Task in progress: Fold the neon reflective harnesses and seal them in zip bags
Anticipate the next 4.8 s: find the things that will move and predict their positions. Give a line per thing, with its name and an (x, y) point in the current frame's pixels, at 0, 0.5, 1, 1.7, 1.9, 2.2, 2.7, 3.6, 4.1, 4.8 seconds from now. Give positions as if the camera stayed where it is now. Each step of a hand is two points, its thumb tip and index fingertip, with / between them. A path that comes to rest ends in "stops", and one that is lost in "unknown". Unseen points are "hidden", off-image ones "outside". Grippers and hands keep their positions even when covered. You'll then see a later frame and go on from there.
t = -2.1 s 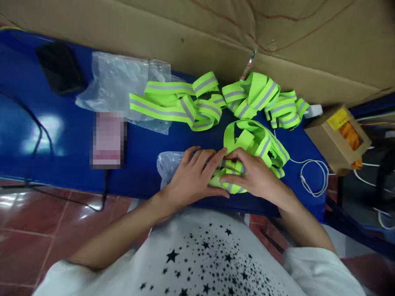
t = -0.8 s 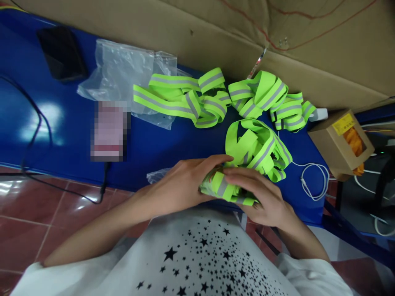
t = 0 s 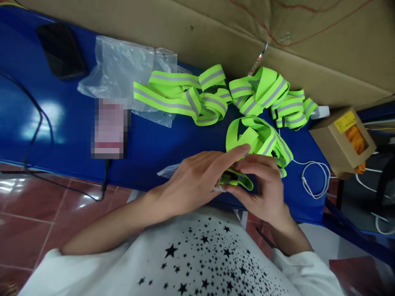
folded neon reflective harness: (233, 180) (195, 168) (227, 174) (221, 175) (222, 177) (224, 182) (225, 186) (223, 192) (225, 190) (224, 194)
clear zip bag: (179, 173) (193, 173) (225, 168) (222, 170) (222, 172) (223, 177) (225, 181) (223, 187) (226, 185) (224, 190)
left hand: (231, 181)/(249, 152) (235, 192)/(259, 167) (234, 160)/(224, 141) (219, 158)/(221, 159) (219, 159)/(223, 158) (223, 164)/(229, 160) (227, 167)/(230, 165) (225, 169)/(222, 170) (221, 166)/(223, 164) (215, 165)/(218, 166)
right hand: (228, 190)/(232, 175) (223, 233)/(213, 188) unknown

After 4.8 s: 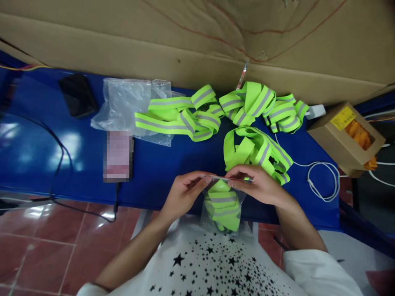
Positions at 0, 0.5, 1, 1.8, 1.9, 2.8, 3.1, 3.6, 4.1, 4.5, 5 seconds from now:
folded neon reflective harness: (223, 207) (222, 208) (219, 213) (205, 202) (205, 194) (320, 140) (323, 142) stops
clear zip bag: (223, 204) (221, 205) (218, 210) (203, 200) (203, 191) (324, 135) (326, 138) stops
neon reflective harness with black buckle: (257, 154) (257, 154) (257, 154) (257, 154) (257, 154) (257, 154) (248, 154) (236, 163) (208, 173) (225, 159) (239, 168)
left hand: (212, 178)/(217, 178) (213, 178)/(217, 179) (221, 185)/(218, 185) (187, 202)/(189, 169) (191, 204)/(189, 172) (216, 194)/(221, 180) (229, 180)/(234, 162) (220, 177)/(222, 158) (188, 186)/(190, 176) (235, 178)/(248, 171) (237, 212)/(238, 203)
right hand: (227, 183)/(226, 181) (225, 184)/(226, 183) (222, 186)/(222, 187) (215, 191)/(219, 188) (220, 195)/(220, 181) (328, 145)/(346, 134) (263, 166)/(271, 148) (242, 199)/(236, 176) (252, 180)/(246, 164) (259, 173)/(252, 157) (281, 153)/(287, 142)

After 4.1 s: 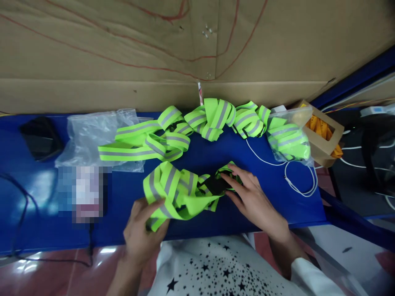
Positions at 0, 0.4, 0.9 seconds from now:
neon reflective harness with black buckle: (185, 192) (197, 177) (212, 183)
left hand: (165, 210)/(165, 200) (197, 199)/(208, 189) (210, 232)/(212, 221)
right hand: (230, 191)/(221, 175) (237, 181)/(227, 167) (250, 159)/(255, 147)

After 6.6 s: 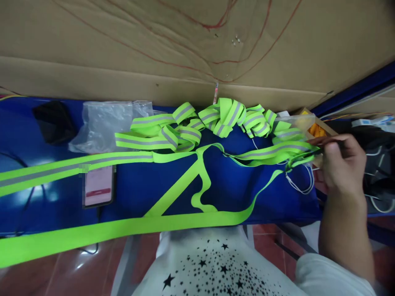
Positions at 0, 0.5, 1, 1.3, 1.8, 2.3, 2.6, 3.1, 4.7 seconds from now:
neon reflective harness with black buckle: (197, 181) (199, 184) (196, 184) (196, 182) (195, 180) (206, 172) (203, 155) (196, 151) (201, 154)
right hand: (321, 145)/(323, 145) (321, 164)/(329, 153) (273, 188)/(261, 167) (240, 196)/(220, 175) (222, 192)/(215, 158) (285, 153)/(247, 79) (245, 129)/(230, 62) (225, 109)/(212, 72) (215, 155)/(206, 110)

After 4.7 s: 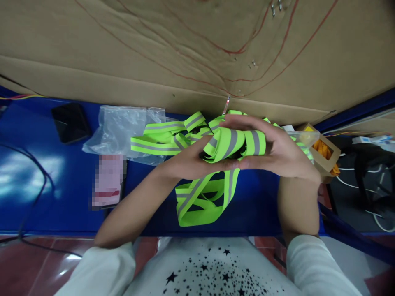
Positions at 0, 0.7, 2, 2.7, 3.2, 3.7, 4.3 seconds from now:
neon reflective harness with black buckle: (219, 164) (215, 156) (222, 156) (200, 137) (197, 130) (203, 128) (212, 146)
right hand: (234, 167)/(227, 125) (225, 160)/(209, 138) (230, 157)/(214, 140) (223, 139)/(217, 125) (225, 148)/(222, 159) (212, 153)/(207, 145) (213, 155)/(205, 152)

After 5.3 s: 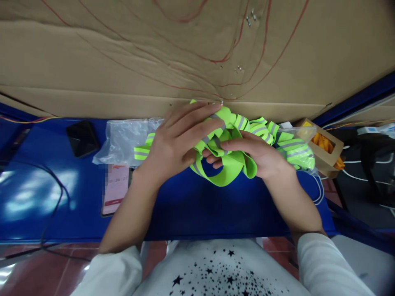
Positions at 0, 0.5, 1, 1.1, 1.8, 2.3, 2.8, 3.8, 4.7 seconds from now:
neon reflective harness with black buckle: (222, 146) (225, 151) (231, 155) (233, 154) (229, 130) (221, 194) (217, 251) (209, 256) (206, 237)
left hand: (210, 150)/(227, 128) (213, 164)/(234, 131) (214, 147)/(236, 131) (218, 148)/(233, 130) (225, 145)/(225, 133) (224, 192)/(225, 170) (223, 258)/(215, 215) (213, 286)/(220, 247) (214, 246)/(215, 225)

